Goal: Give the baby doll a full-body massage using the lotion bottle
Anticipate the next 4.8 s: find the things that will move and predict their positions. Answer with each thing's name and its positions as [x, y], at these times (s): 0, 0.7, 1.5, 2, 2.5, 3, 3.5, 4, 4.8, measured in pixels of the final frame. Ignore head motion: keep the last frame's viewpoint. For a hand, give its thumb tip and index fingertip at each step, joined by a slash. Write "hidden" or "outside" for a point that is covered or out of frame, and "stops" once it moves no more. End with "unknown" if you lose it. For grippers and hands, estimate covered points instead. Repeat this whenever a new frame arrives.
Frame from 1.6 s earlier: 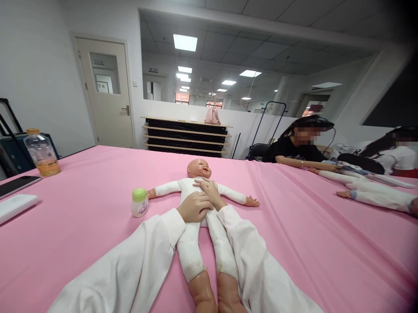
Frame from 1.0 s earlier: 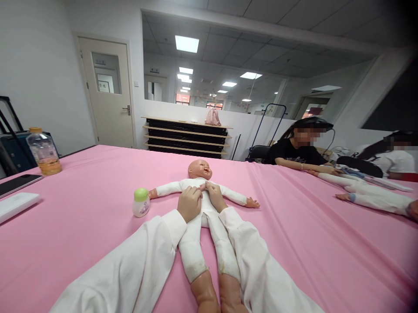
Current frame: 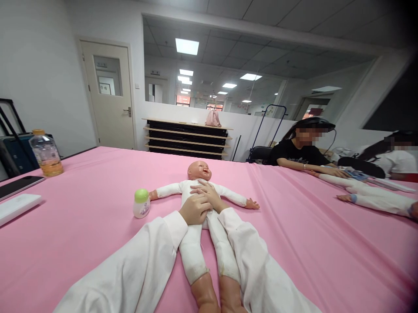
left hand: [206, 208]/[211, 212] [199, 198]/[202, 200] [197, 198]/[201, 197] [205, 206]/[212, 209] [195, 198]/[200, 199] [205, 206]/[215, 208] [203, 205]/[207, 210] [196, 198]/[202, 195] [203, 199]/[211, 196]
right hand: [196, 188]/[190, 193] [206, 184]/[199, 190] [212, 182]/[205, 190] [203, 184]/[198, 188] [208, 185]/[203, 192] [206, 183]/[200, 185] [202, 187]/[197, 190] [215, 183]/[209, 188] [206, 183]/[204, 181]

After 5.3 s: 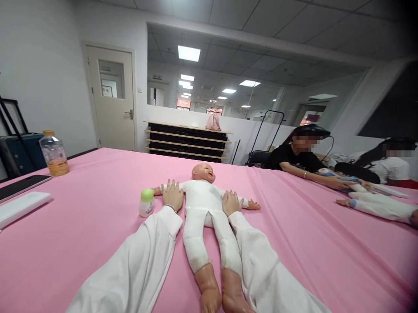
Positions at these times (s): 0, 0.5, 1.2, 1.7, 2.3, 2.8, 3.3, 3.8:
left hand: [181, 188]/[178, 181] [186, 191]/[188, 183] [184, 193]/[186, 184] [173, 190]/[171, 179] [198, 225]/[203, 211] [200, 234]/[207, 237] [184, 216]/[188, 222] [199, 236]/[205, 234]

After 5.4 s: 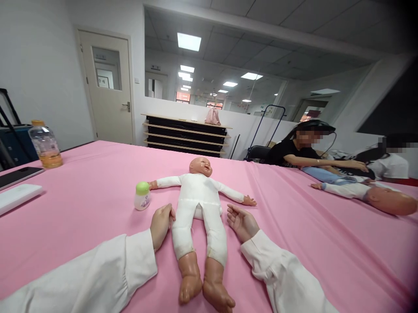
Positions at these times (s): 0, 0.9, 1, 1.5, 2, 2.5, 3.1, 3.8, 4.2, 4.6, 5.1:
left hand: [172, 207]/[174, 218] [166, 201]/[169, 212] [167, 201]/[170, 214] [173, 203]/[175, 217] [180, 186]/[185, 185] unknown
right hand: [230, 206]/[228, 204] [233, 210]/[231, 206] [232, 211]/[230, 207] [232, 210]/[229, 207] [227, 191]/[224, 189] [230, 180]/[232, 180] [217, 169]/[218, 165] [219, 177]/[228, 169] [223, 199]/[219, 187] [223, 191]/[223, 182] [221, 175]/[222, 176]

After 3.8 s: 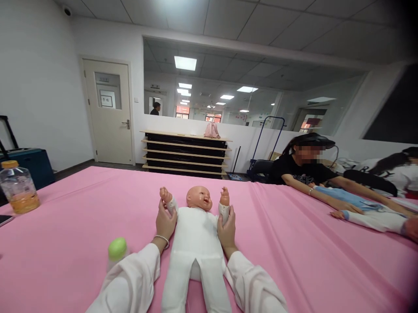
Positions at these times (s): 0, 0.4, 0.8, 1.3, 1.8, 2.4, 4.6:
left hand: [174, 209]/[163, 198] [167, 246]/[175, 231] [170, 231]/[170, 219] [178, 213]/[179, 206] [177, 212]/[177, 205] [176, 212]/[177, 205] [167, 235]/[162, 224]
right hand: [219, 217]/[229, 205] [225, 253]/[218, 234] [224, 239]/[223, 225] [222, 213]/[223, 213] [219, 216]/[218, 208] [219, 216]/[218, 210] unknown

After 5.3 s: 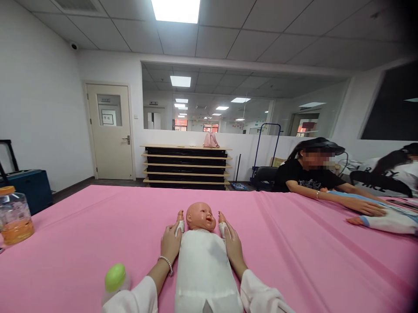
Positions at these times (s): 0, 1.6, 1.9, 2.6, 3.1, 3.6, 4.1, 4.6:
baby doll with white cloth body: [203, 270] [204, 283] [204, 280] [204, 282] [203, 282] [203, 280] [203, 283] [201, 286]
left hand: [180, 229]/[180, 221] [163, 293]/[167, 273] [163, 290]/[163, 271] [183, 225]/[184, 219] [182, 228]/[183, 221] [179, 236]/[170, 220] [170, 280]/[167, 263] [163, 281]/[161, 261]
right hand: [225, 227]/[223, 216] [244, 291]/[246, 281] [243, 292]/[244, 284] [231, 228]/[231, 223] [224, 229]/[224, 219] [228, 238]/[239, 225] [241, 282]/[235, 260] [239, 278]/[241, 255]

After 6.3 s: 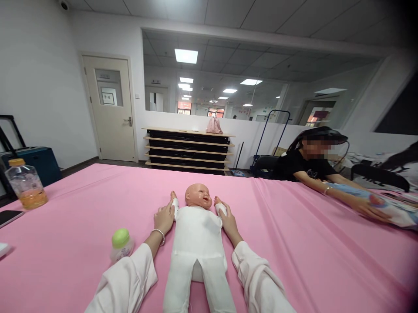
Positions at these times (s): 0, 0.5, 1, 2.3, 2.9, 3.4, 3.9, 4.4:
right hand: [220, 208]/[220, 201] [224, 210]/[229, 201] [228, 233]/[243, 219] [227, 239]/[222, 226] [229, 210]/[230, 208] [221, 209]/[223, 204] [219, 210]/[221, 202] [222, 239]/[230, 225]

